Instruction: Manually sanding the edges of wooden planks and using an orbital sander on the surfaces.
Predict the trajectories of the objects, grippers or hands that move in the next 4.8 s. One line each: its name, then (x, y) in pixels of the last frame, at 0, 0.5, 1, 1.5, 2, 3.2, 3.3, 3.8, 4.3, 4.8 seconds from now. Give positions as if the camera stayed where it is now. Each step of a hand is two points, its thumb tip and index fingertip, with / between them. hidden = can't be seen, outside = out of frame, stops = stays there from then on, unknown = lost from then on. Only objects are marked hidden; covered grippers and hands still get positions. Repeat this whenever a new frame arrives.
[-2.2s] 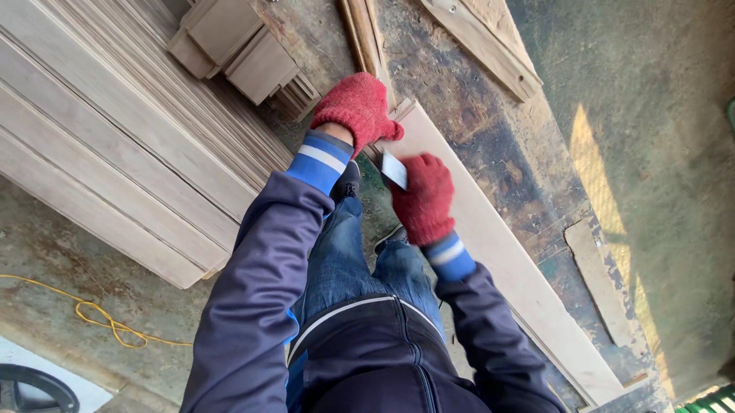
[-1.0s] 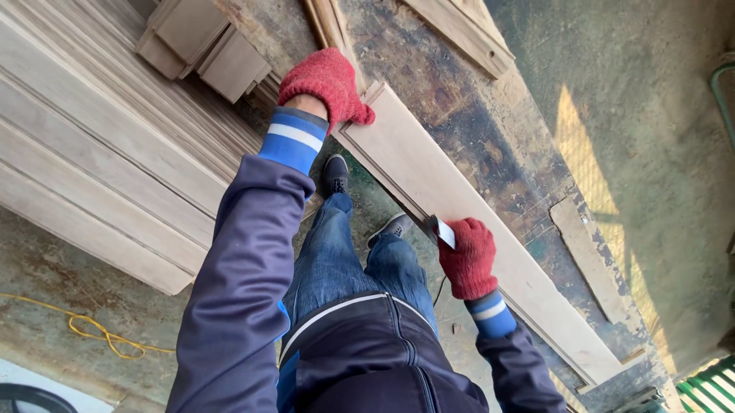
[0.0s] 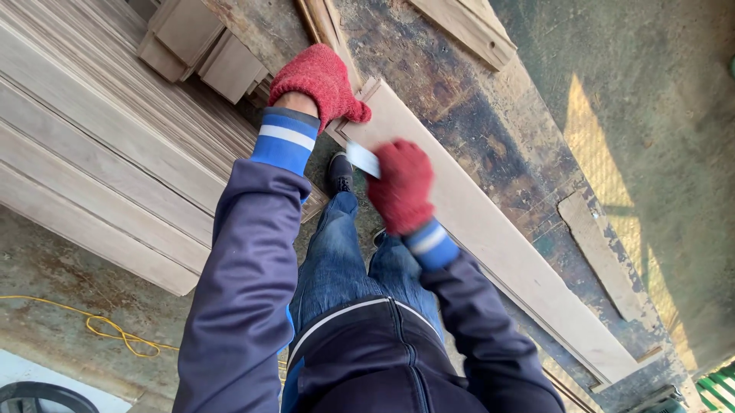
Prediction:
folded piece of sandpaper: (363, 159) (469, 243) (451, 232) (476, 254) (504, 279) (466, 258) (470, 260) (462, 256) (488, 273) (551, 319)
left hand: (355, 102)/(311, 69) (348, 95)/(305, 56) (468, 137)/(467, 90) (468, 132)/(474, 90) (468, 132)/(471, 88) (513, 201)/(529, 169) (512, 201)/(529, 168) (514, 203)/(529, 169) (513, 200)/(527, 167) (522, 176)/(553, 158)
right hand: (366, 171)/(376, 161) (464, 246)/(469, 236) (453, 241)/(455, 228) (475, 260)/(478, 251) (500, 280)/(502, 271) (475, 268)/(483, 259) (482, 270)/(487, 261) (475, 266)/(480, 258) (495, 278)/(498, 272) (549, 321)/(552, 315)

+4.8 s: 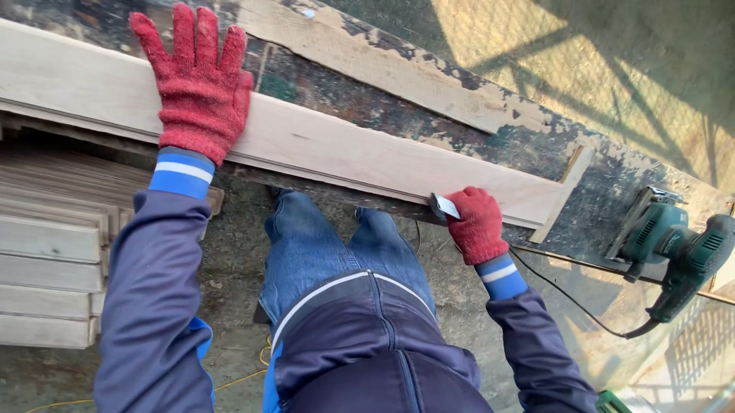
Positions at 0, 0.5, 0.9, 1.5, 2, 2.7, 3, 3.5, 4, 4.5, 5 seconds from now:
long pale wooden plank: (201, 111) (201, 111) (201, 111) (201, 111) (201, 111) (196, 100) (200, 83) (294, 126) outside (296, 10) (399, 107)
folded piece of sandpaper: (444, 206) (378, 201) (478, 219) (496, 225) (515, 220) (530, 254) (470, 267) (470, 276) (503, 297) (496, 290) (511, 273)
left hand: (249, 68)/(247, 24) (364, 108)/(345, 67) (366, 109)/(347, 67) (365, 108)/(343, 66) (359, 106)/(343, 61) (300, 169)/(302, 79) (303, 151)/(291, 76) (385, 174)/(360, 144) (521, 81)/(457, 22) (296, 78)/(288, 51) (387, 123)/(386, 132)
right hand: (445, 210)/(443, 201) (395, 203)/(392, 192) (475, 222)/(472, 213) (495, 226)/(492, 217) (519, 222)/(518, 214) (524, 250)/(532, 255) (466, 268)/(471, 273) (463, 275)/(469, 281) (498, 299)/(504, 297) (492, 293)/(497, 291) (503, 274)/(513, 273)

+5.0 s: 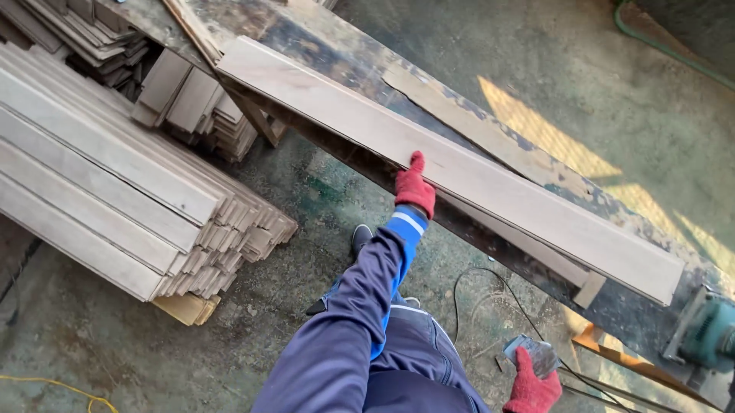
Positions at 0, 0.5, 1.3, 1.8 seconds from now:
long pale wooden plank: (431, 158) (351, 172) (402, 176) (354, 147)
folded piece of sandpaper: (532, 354) (517, 288) (367, 180) (293, 151)
left hand: (418, 156)/(418, 174) (378, 181)/(370, 197) (221, 104)/(206, 90) (263, 108)/(240, 102)
right hand: (522, 351)/(535, 358) (505, 290)/(520, 287) (365, 189)/(365, 181) (293, 156)/(294, 148)

